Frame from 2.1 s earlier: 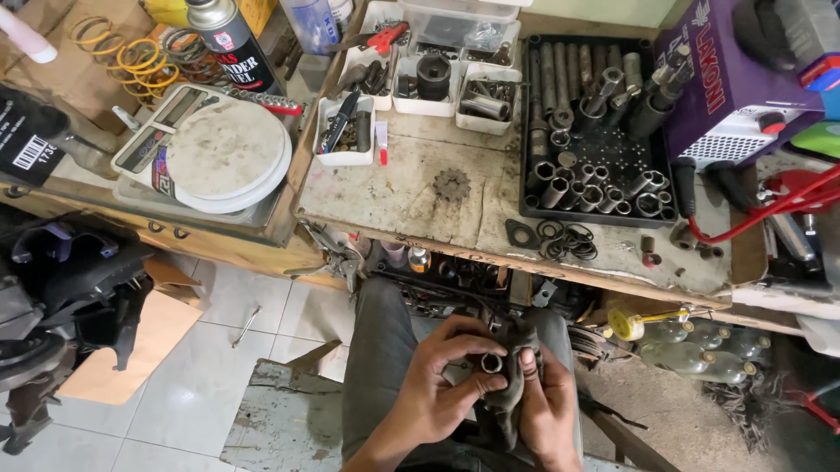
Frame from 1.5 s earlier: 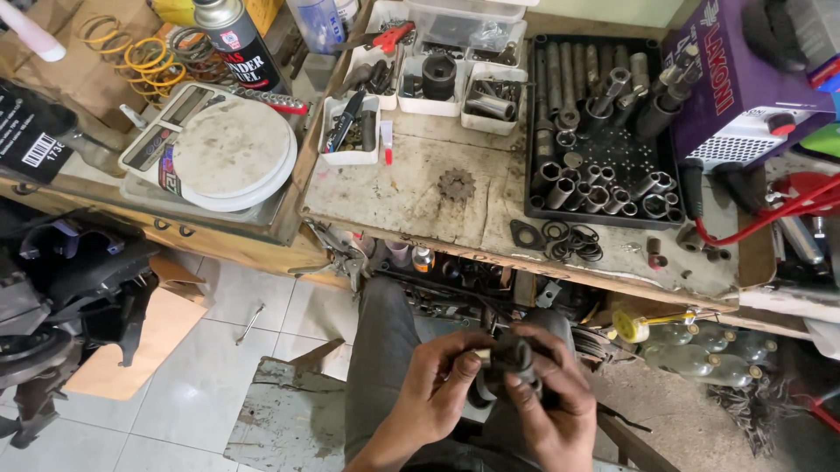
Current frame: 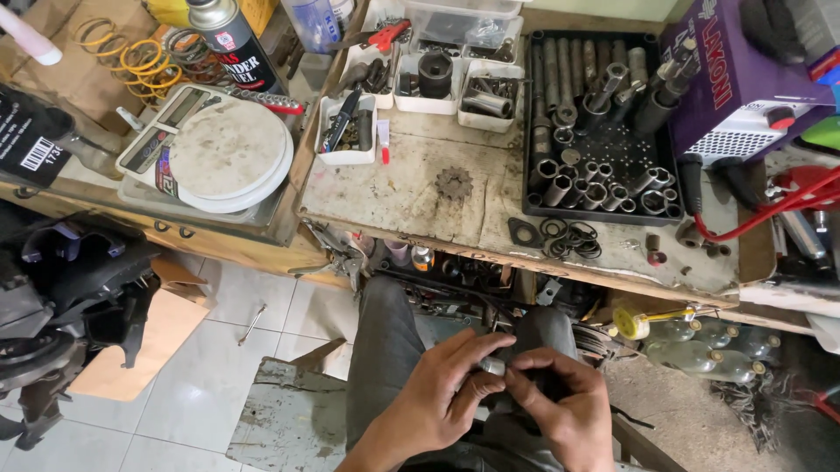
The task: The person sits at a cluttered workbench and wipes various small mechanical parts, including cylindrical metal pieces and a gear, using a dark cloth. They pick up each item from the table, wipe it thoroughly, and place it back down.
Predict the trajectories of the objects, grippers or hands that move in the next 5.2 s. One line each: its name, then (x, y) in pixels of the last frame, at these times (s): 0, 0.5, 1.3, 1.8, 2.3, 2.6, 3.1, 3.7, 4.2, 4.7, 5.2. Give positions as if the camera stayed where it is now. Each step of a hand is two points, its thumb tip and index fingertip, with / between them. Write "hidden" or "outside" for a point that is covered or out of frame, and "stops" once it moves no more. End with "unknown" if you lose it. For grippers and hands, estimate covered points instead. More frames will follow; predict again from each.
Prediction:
short silver socket: (491, 366) (489, 356) (498, 357) (502, 362) (502, 361) (509, 362) (514, 360) (522, 359) (512, 370) (511, 376) (521, 382)
dark wiping cloth: (525, 388) (521, 389) (544, 389) (525, 398) (533, 391) (537, 394) (539, 395) (531, 397) (522, 377) (512, 400) (526, 410)
left hand: (499, 378)/(512, 338) (498, 360)/(504, 322) (493, 367)/(497, 343) (493, 382)/(501, 335) (495, 360)/(498, 350) (505, 373)/(504, 349) (511, 369)/(506, 355) (509, 379)/(505, 373) (494, 394)/(504, 338) (507, 396)/(502, 374) (517, 406)/(518, 391)
right hand: (509, 384)/(511, 373) (496, 390)/(499, 362) (519, 374)/(522, 359) (521, 382)/(514, 354) (518, 379)/(515, 361) (528, 377)/(525, 361) (535, 378)/(535, 360) (543, 367)/(535, 350) (549, 372)/(516, 342) (524, 376)/(506, 359) (538, 376)/(516, 374)

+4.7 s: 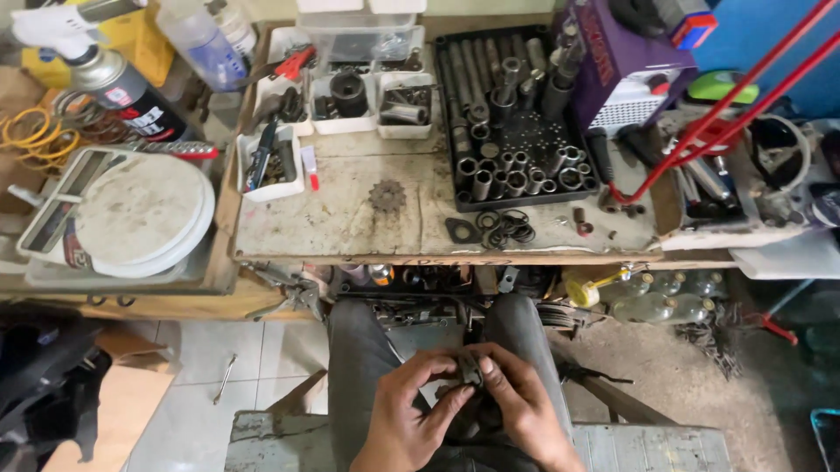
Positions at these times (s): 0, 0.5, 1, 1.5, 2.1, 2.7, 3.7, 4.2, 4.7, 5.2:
short silver socket: (467, 371) (480, 374) (455, 373) (445, 361) (444, 356) (446, 358) (459, 370) (449, 361) (451, 366) (449, 359)
dark wiping cloth: (478, 393) (490, 400) (489, 379) (474, 382) (490, 372) (479, 375) (493, 370) (478, 379) stops
left hand: (467, 391)/(458, 371) (480, 399)/(479, 384) (458, 386)/(448, 382) (438, 380)/(421, 378) (433, 375)/(423, 340) (441, 379)/(435, 339) (446, 385)/(449, 347) (448, 379)/(446, 338) (449, 383)/(448, 350) (452, 376)/(452, 341)
right hand: (484, 367)/(465, 355) (495, 365)/(475, 368) (477, 395)/(474, 362) (507, 347)/(473, 336) (497, 367)/(499, 341) (472, 392)/(471, 356) (505, 355)/(503, 342) (469, 385)/(470, 354) (479, 374)/(479, 346) (476, 362)/(469, 342)

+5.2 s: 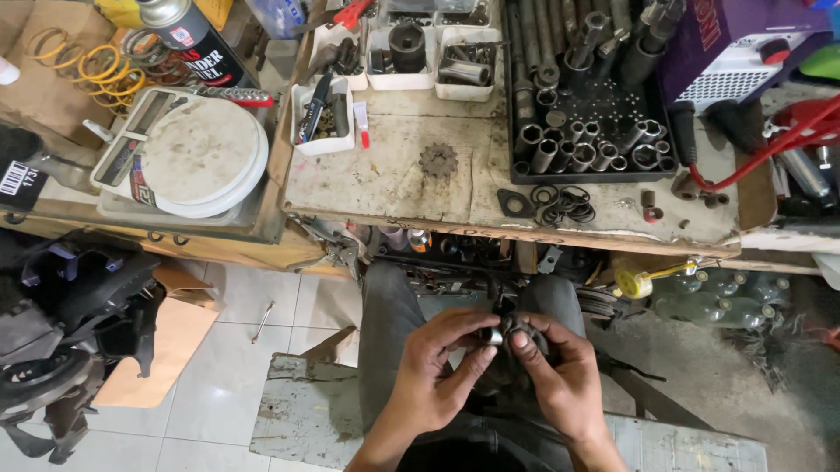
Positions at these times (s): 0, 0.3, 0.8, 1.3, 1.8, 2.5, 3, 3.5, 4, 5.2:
short silver socket: (492, 337) (502, 340) (505, 355) (479, 346) (484, 350) (578, 358) (568, 357) (566, 365) (575, 373) (579, 367)
dark wiping cloth: (520, 358) (534, 357) (502, 395) (518, 362) (517, 373) (587, 385) (581, 391) (589, 403) (604, 421) (577, 425)
left hand: (493, 354)/(497, 318) (504, 357)/(506, 328) (511, 375)/(504, 337) (491, 364)/(493, 332) (497, 367)/(500, 341) (573, 366)/(589, 344) (570, 365)/(577, 363) (586, 388)/(572, 366) (588, 395)/(589, 374) (566, 377)/(600, 354)
right hand: (516, 342)/(511, 321) (524, 345)/(521, 326) (515, 347)/(505, 331) (515, 360)/(512, 342) (501, 389)/(503, 352) (584, 358)/(584, 342) (598, 395)/(591, 358) (603, 409)/(599, 370) (593, 401)/(595, 382) (589, 385)/(580, 371)

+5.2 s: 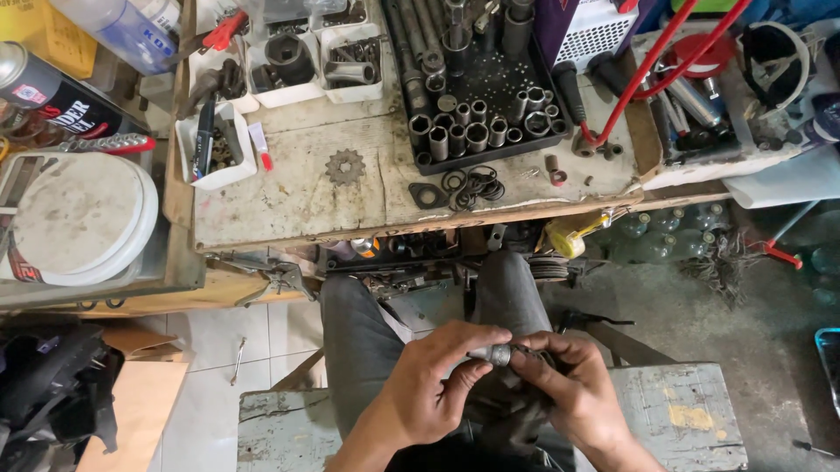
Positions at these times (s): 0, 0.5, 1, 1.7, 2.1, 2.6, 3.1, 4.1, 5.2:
short silver socket: (491, 354) (481, 352) (484, 336) (448, 253) (469, 100) hidden hidden hidden (495, 106)
dark wiping cloth: (517, 404) (521, 381) (508, 384) (509, 372) (503, 353) (496, 355) stops
long silver socket: (349, 72) (349, 72) (349, 72) (349, 72) (349, 72) (349, 72) (349, 72) (349, 72) (340, 48)
left hand: (483, 365)/(505, 337) (484, 355)/(488, 343) (496, 356)/(491, 327) (464, 264)/(454, 236) (480, 113)/(467, 84) (486, 104)/(480, 102) (488, 110)/(482, 110) (491, 96)/(493, 107) (333, 74)/(344, 24)
right hand: (522, 362)/(512, 350) (509, 371)/(509, 358) (550, 337)/(535, 318) (531, 334)/(512, 322) (512, 322)/(498, 315) (503, 324)/(489, 312) (504, 324)/(491, 313) (501, 323)/(485, 315) (501, 324)/(485, 319)

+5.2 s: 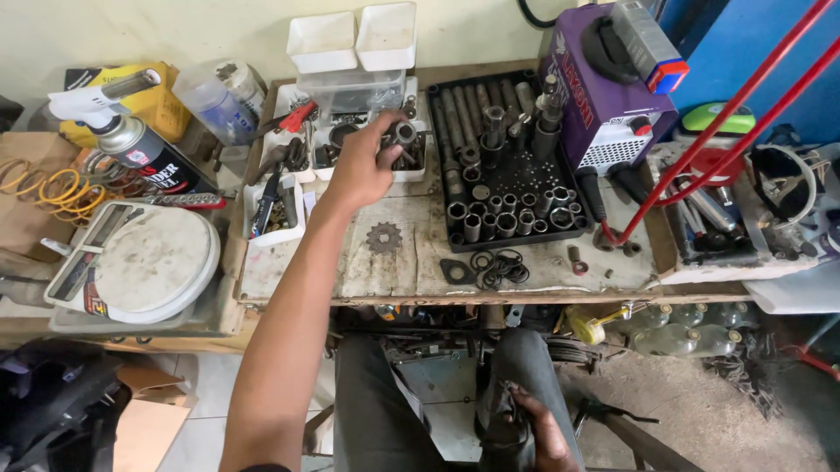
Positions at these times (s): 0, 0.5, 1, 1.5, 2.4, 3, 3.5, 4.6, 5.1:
dark wiping cloth: (507, 422) (518, 369) (521, 368) (514, 365) (540, 427) (507, 383) (512, 390) (507, 378) (498, 378)
long silver socket: (400, 136) (449, 336) (507, 376) (502, 371) (508, 398) (490, 380) (497, 386) (458, 355) (463, 353)
left hand: (392, 156)/(407, 121) (436, 316)/(464, 309) (499, 376)/(518, 376) (504, 380)/(512, 363) (499, 365)/(499, 379) (480, 347)/(493, 363) (484, 345)/(497, 363) (452, 360)/(487, 345) (465, 368)/(478, 343)
right hand: (518, 396)/(501, 389) (536, 385)/(529, 349) (524, 370)/(518, 357) (520, 377)/(510, 330) (541, 422)/(518, 394) (518, 391)/(508, 371) (523, 385)/(514, 365) (486, 399)/(502, 356) (485, 395)/(490, 363)

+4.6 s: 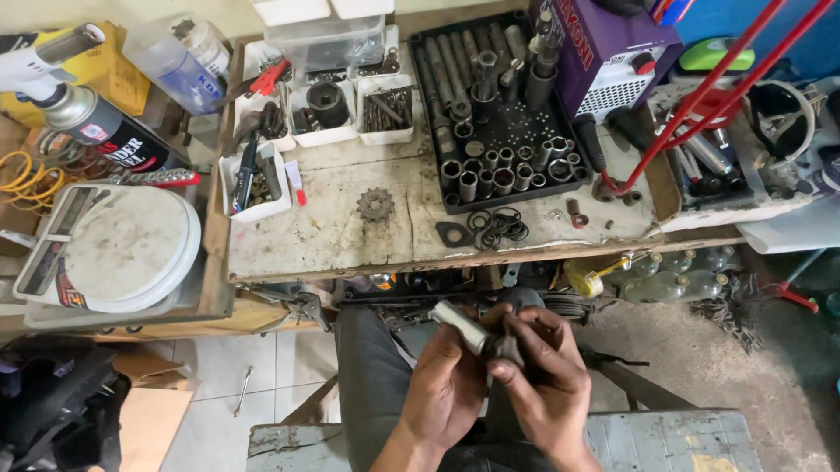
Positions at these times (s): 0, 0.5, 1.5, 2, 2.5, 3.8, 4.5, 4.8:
dark wiping cloth: (512, 344) (503, 345) (505, 372) (511, 382) (511, 387) (514, 386) (500, 379) (502, 380)
long silver socket: (461, 326) (466, 324) (459, 287) (507, 95) (514, 134) hidden (552, 125) (552, 125)
left hand: (455, 331)/(489, 313) (469, 338)/(480, 311) (475, 297)/(463, 262) (524, 112)/(515, 91) (512, 148)/(503, 152) (566, 126)/(546, 108) (312, 132)/(316, 108) (302, 121)/(314, 113)
right hand: (492, 366)/(505, 322) (490, 363)/(494, 330) (513, 349)/(507, 357) (517, 357)/(501, 357) (513, 355)/(502, 354) (513, 355)/(499, 358) (511, 352)/(495, 355) (512, 355)/(491, 353)

